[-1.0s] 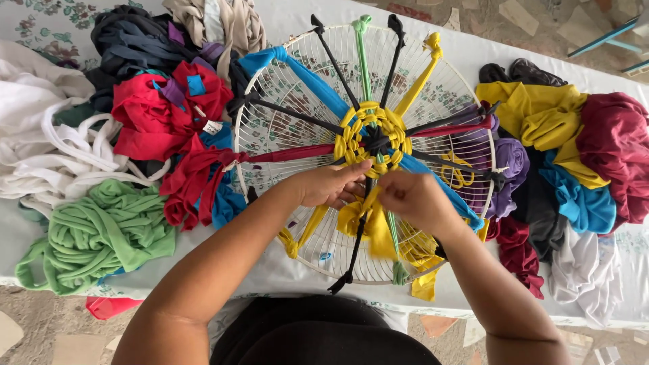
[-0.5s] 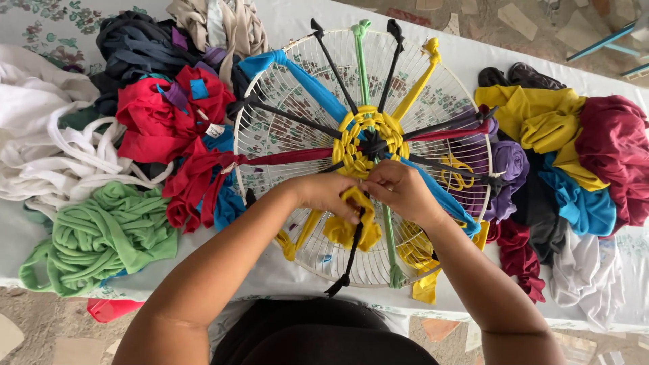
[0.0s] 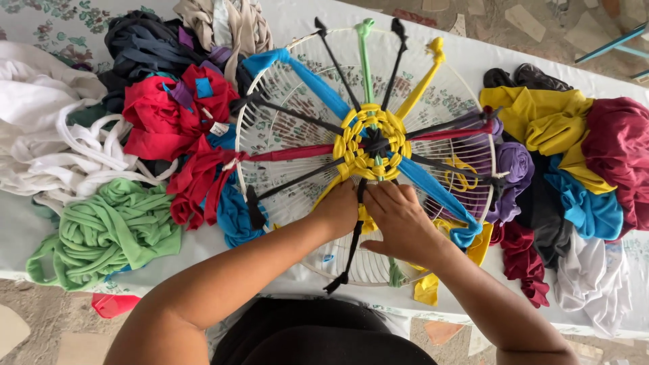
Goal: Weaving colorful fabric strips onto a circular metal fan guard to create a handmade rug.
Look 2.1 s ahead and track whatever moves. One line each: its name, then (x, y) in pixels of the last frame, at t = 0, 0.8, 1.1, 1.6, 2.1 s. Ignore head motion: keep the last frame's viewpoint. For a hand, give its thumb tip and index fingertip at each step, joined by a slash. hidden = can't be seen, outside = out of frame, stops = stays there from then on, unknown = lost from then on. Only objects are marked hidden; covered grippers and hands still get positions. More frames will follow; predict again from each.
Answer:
yellow fabric weaving strip: (366, 217) (394, 215) (395, 205) (382, 215) (391, 223)
left hand: (360, 209)/(363, 194) (353, 220)/(372, 197) (339, 214)/(344, 207) (312, 200)/(327, 199) (352, 220)/(352, 202)
right hand: (365, 240)/(364, 192) (419, 203)/(399, 196) (426, 201)/(414, 202) (393, 225)/(384, 213) (406, 221)/(402, 214)

